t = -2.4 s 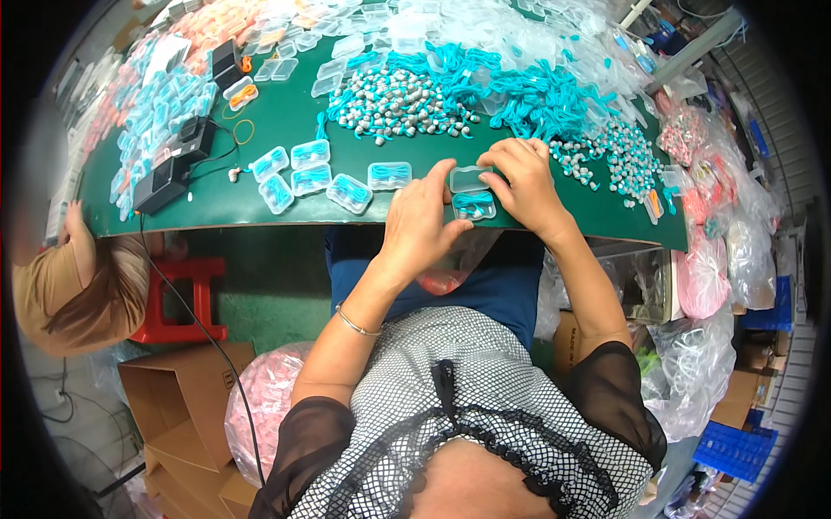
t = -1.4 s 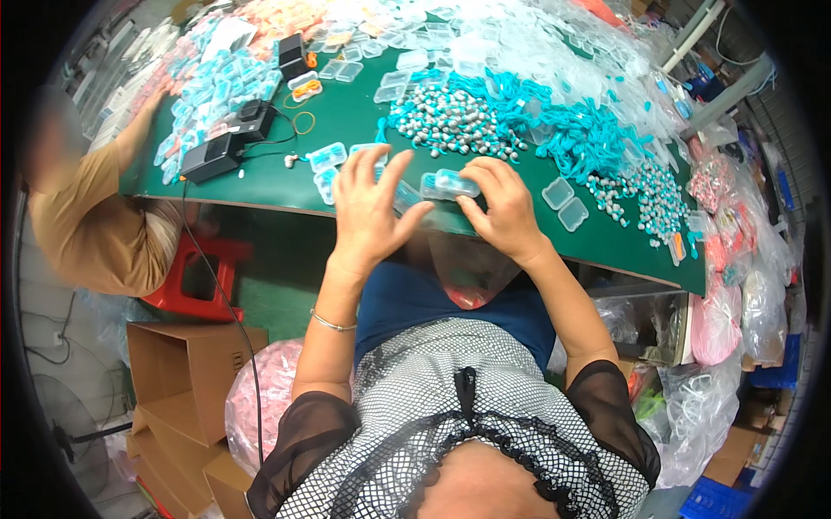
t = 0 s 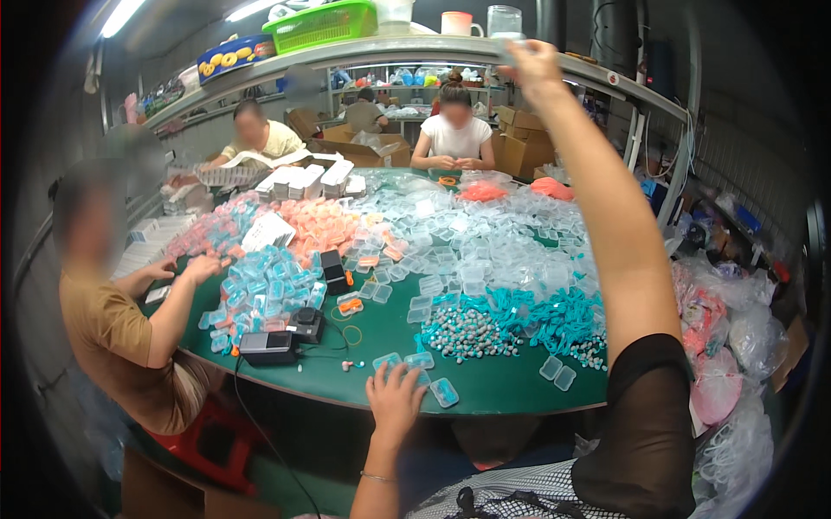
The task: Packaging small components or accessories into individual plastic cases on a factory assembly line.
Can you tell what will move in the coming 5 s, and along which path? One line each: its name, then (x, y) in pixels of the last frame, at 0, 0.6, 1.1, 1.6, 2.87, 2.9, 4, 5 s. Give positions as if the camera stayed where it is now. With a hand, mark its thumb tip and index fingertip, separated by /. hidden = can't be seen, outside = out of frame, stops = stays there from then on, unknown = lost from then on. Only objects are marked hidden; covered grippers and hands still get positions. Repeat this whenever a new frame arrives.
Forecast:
clear plastic case with teal earplugs: (509, 52) (263, 190) (385, 294) (455, 355) (441, 345) (441, 346) (327, 288) hidden
bunch of filled plastic cases: (415, 372) (415, 372) (400, 365) (410, 364) (413, 349) (413, 349) (300, 302) hidden
left hand: (423, 389)/(417, 371) (422, 390)/(413, 371) (411, 381)/(400, 361) (402, 373)/(396, 351) (415, 340)/(409, 331) (414, 341)/(409, 333) (298, 289)/(288, 291) (384, 310)/(383, 299)
right hand: (500, 39)/(520, 40) (244, 202)/(262, 184) (388, 292)/(386, 279) (445, 364)/(451, 346) (430, 361)/(439, 330) (431, 360)/(440, 329) (318, 294)/(331, 276) (461, 376)/(454, 373)

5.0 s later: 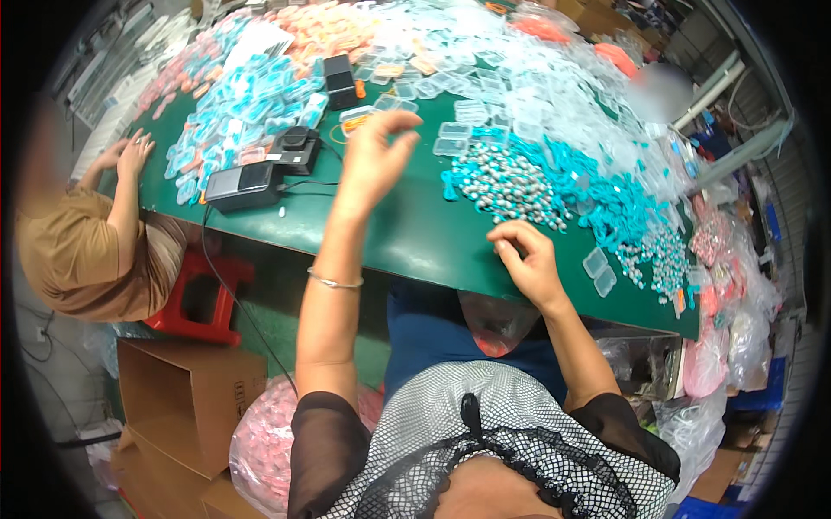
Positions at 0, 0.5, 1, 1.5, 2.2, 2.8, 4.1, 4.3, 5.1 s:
clear hinged plastic case: (452, 139) (444, 128) (546, 245) (548, 268) (552, 268) (552, 268) (552, 268) (552, 268) (539, 265)
teal and grey earplug: hidden hidden hidden hidden (461, 202) (478, 213) (525, 262) (537, 275) (529, 278)
teal and grey earplug: hidden hidden hidden hidden hidden (617, 249) (580, 273) (551, 283) (541, 279)
left hand: (412, 134)/(412, 118) (428, 141)/(440, 125) (526, 236)/(526, 234) (452, 201)/(451, 193) (461, 202)/(460, 200) (473, 218)/(479, 207) (523, 268)/(523, 255) (536, 274)/(538, 266) (528, 292)/(531, 256)
right hand: (499, 242)/(491, 237) (567, 299)/(564, 294) (547, 258)/(562, 231) (554, 252)/(560, 231) (620, 281)/(620, 276) (614, 255)/(619, 251) (579, 279)/(583, 272) (553, 287)/(558, 281) (564, 199)/(566, 186)

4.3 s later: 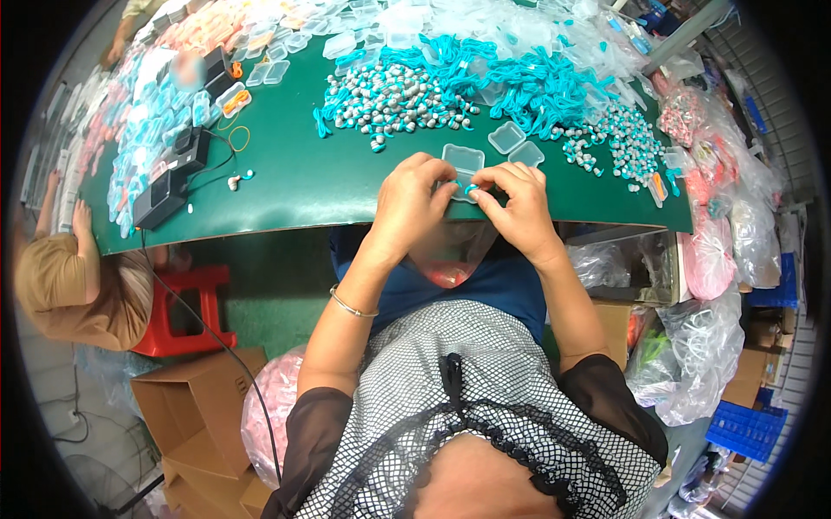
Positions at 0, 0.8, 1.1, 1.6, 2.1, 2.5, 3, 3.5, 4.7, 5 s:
clear hinged plastic case: (462, 170) (451, 174) (449, 175) (442, 173) (446, 175) (449, 186) (398, 192) (316, 173) stops
clear hinged plastic case: (515, 145) (515, 145) (515, 145) (515, 145) (515, 145) (515, 145) (515, 145) (471, 175) (459, 165) (457, 167)
coiled teal cord: hidden hidden (483, 84) (442, 185) (447, 184) hidden hidden hidden hidden hidden
left hand: (450, 185)/(449, 175) (446, 207)/(438, 166) (448, 208)/(436, 168) (447, 210)/(432, 173) (448, 208)/(432, 170) (444, 198)/(439, 165) (390, 205)/(381, 186) (378, 162)/(373, 142) (430, 142)/(429, 139) (424, 163)/(422, 155)
right hand: (474, 194)/(477, 185) (468, 95)/(464, 81) (477, 92)/(476, 78) (457, 186)/(455, 175) (461, 157)/(458, 142) (466, 198)/(463, 177) (470, 188)/(461, 155) (472, 174)/(479, 168) (453, 185)/(463, 184) (564, 163)/(568, 155)

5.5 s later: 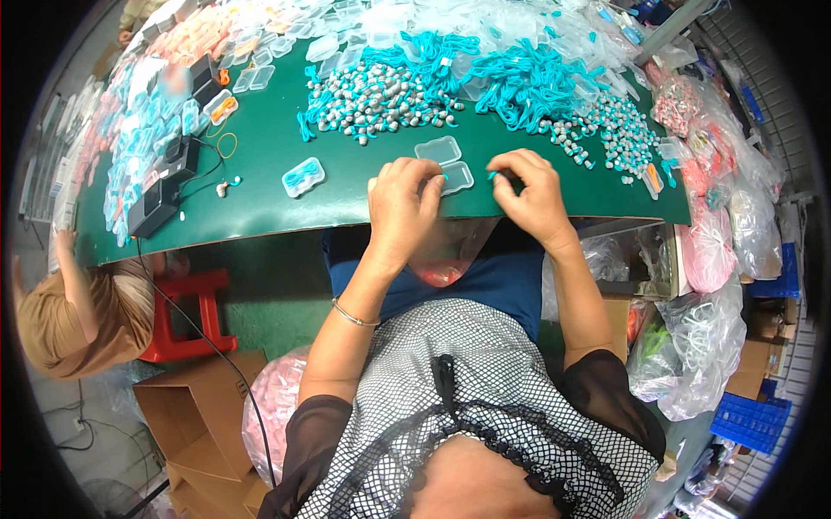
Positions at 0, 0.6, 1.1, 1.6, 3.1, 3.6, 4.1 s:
clear hinged plastic case: (444, 165) (444, 165) (445, 164) (446, 166) (449, 176) (449, 180) (365, 177)
teal and grey earplug: (493, 175) (451, 177) (454, 178) (454, 178) hidden hidden hidden
coiled teal cord: hidden hidden hidden (485, 93) (451, 177) hidden hidden
left hand: (439, 182)/(435, 176) (443, 183)/(435, 170) (449, 197)/(436, 164) (451, 197)/(439, 165) (450, 204)/(424, 149) (447, 191)/(436, 166) (363, 195)/(356, 173)
right hand: (499, 178)/(496, 171) (459, 175)/(459, 168) (476, 108)/(472, 102) (485, 103)/(480, 92) (468, 162)/(465, 148) (465, 186)/(461, 168) (407, 190)/(389, 167)

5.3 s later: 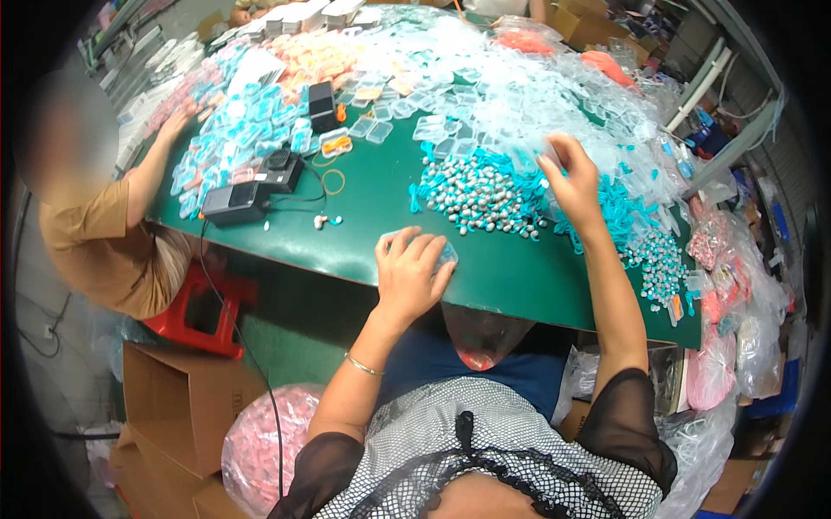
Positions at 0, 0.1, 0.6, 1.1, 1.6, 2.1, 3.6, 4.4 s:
clear hinged plastic case: (444, 254) (445, 255) (415, 250) stops
clear hinged plastic case: (535, 152) (533, 216) (522, 277) (520, 279) (514, 274) (522, 276) stops
teal and grey earplug: hidden hidden hidden (428, 157) (443, 194) (476, 261) (483, 275) (513, 289)
teal and grey earplug: hidden hidden hidden hidden hidden hidden (580, 280) (522, 292)
left hand: (451, 262)/(443, 240) (448, 264)/(443, 239) (415, 234)/(412, 215) (424, 164)/(423, 156) (447, 199)/(446, 200) (472, 260)/(468, 256) (477, 272)/(477, 266) (511, 290)/(506, 283)
right hand: (538, 159)/(545, 142) (549, 231)/(551, 220) (514, 309)/(518, 292) (518, 305)/(520, 285) (510, 301)/(515, 284) (587, 267)/(589, 262) (581, 287)/(583, 282) (526, 295)/(530, 293)

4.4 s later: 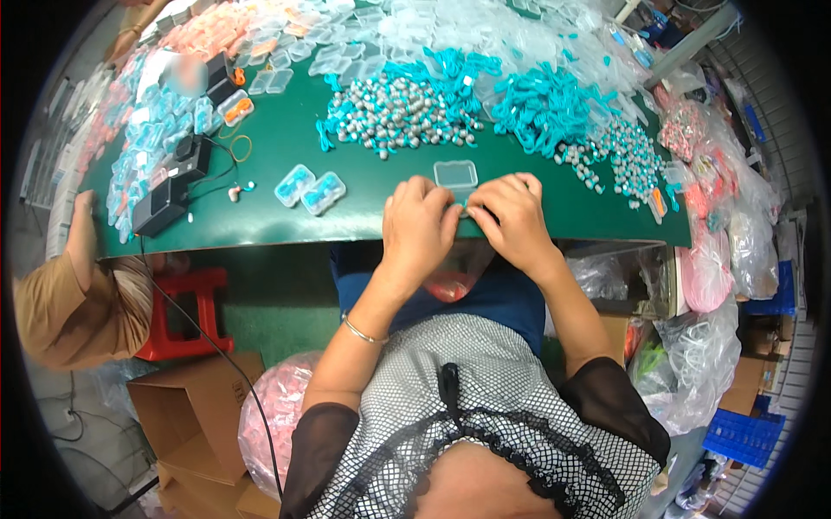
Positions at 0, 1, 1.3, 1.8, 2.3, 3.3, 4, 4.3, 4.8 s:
clear hinged plastic case: (457, 183) (457, 191) (458, 190) (456, 191) (455, 190) (460, 207) (376, 188) (386, 186) hidden
clear hinged plastic case: hidden hidden hidden (486, 96) (486, 96) (486, 96) (501, 92) (495, 135) (472, 192)
coiled teal cord: hidden (475, 84) (471, 88) (469, 183) (455, 200) hidden hidden hidden hidden
left hand: (454, 208)/(448, 202) (459, 223)/(446, 188) (460, 222)/(447, 186) (460, 221)/(445, 185) (458, 224)/(444, 188) (458, 218)/(446, 205) (385, 204)/(371, 185) (387, 180)/(377, 168) (374, 153)/(369, 152)
right hand: (473, 210)/(477, 207) (482, 91)/(473, 82) (477, 86)/(469, 81) (488, 187)/(487, 177) (478, 202)/(468, 192) (464, 217)/(461, 198) (502, 99)/(496, 78) (512, 152)/(514, 141) (510, 202)/(516, 195)

